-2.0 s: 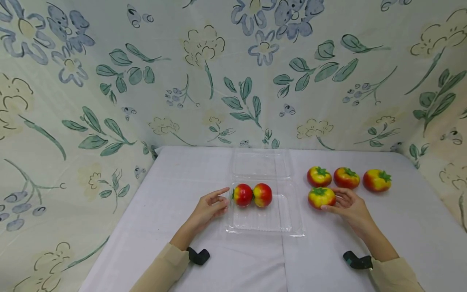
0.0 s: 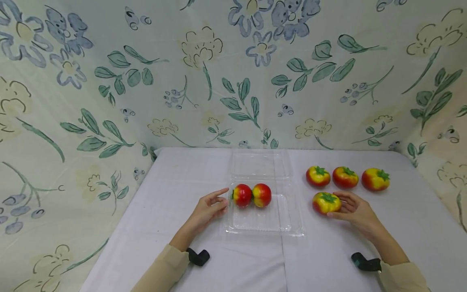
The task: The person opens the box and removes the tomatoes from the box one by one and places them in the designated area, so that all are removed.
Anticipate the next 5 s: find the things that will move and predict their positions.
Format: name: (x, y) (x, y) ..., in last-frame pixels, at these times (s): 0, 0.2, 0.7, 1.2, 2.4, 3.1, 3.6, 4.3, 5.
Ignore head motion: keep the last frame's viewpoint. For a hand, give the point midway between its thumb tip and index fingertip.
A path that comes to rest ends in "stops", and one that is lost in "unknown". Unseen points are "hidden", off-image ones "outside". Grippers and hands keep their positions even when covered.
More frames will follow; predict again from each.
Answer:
right hand: (335, 203) (335, 202) (336, 202) (333, 194) (295, 196) (277, 198) (269, 196) (265, 196) (264, 197)

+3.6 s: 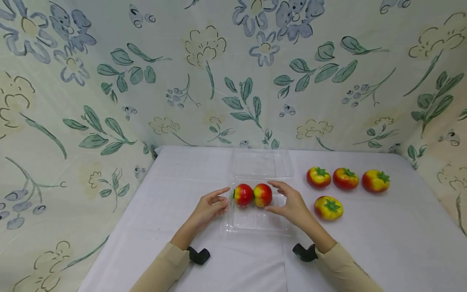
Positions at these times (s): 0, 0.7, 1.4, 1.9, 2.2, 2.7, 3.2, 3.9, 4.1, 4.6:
red and yellow tomato: (263, 195) (262, 195) (263, 195) (265, 196) (267, 196) (268, 195) (268, 195) (269, 195) stops

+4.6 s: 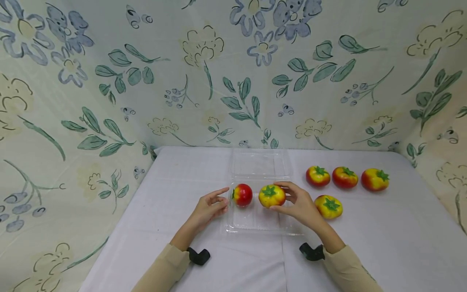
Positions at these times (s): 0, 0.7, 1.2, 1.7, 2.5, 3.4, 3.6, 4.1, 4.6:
red and yellow tomato: (271, 196) (280, 195) (289, 195) (302, 193) (322, 190) (338, 189) (341, 189) (348, 192) (353, 196)
right hand: (276, 196) (286, 194) (295, 194) (308, 193) (330, 189) (347, 188) (350, 188) (357, 189) (362, 193)

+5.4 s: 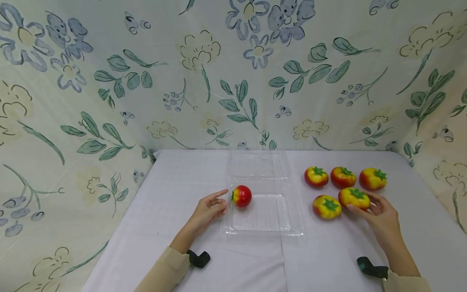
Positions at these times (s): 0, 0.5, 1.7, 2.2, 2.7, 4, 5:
right hand: (362, 196) (362, 197) (364, 200) (362, 201) (363, 203) (350, 193) (318, 195)

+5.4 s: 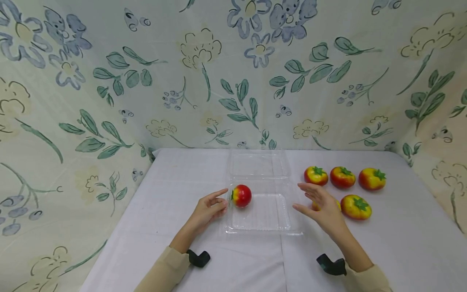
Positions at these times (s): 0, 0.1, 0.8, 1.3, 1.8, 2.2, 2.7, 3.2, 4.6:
right hand: (301, 195) (297, 195) (273, 196) (261, 196) (251, 196) (246, 196) (243, 195) (242, 196) (247, 197)

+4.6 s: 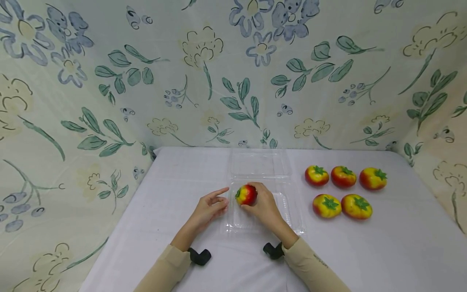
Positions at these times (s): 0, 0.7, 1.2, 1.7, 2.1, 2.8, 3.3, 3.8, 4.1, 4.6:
red and yellow tomato: (246, 195) (245, 195) (244, 194) (244, 193) (245, 192) (245, 194) (247, 195) (252, 196) (256, 196) (262, 195)
right hand: (248, 196) (248, 196) (247, 194) (248, 193) (249, 192) (250, 193) (253, 194) (259, 195) (261, 195) (268, 195)

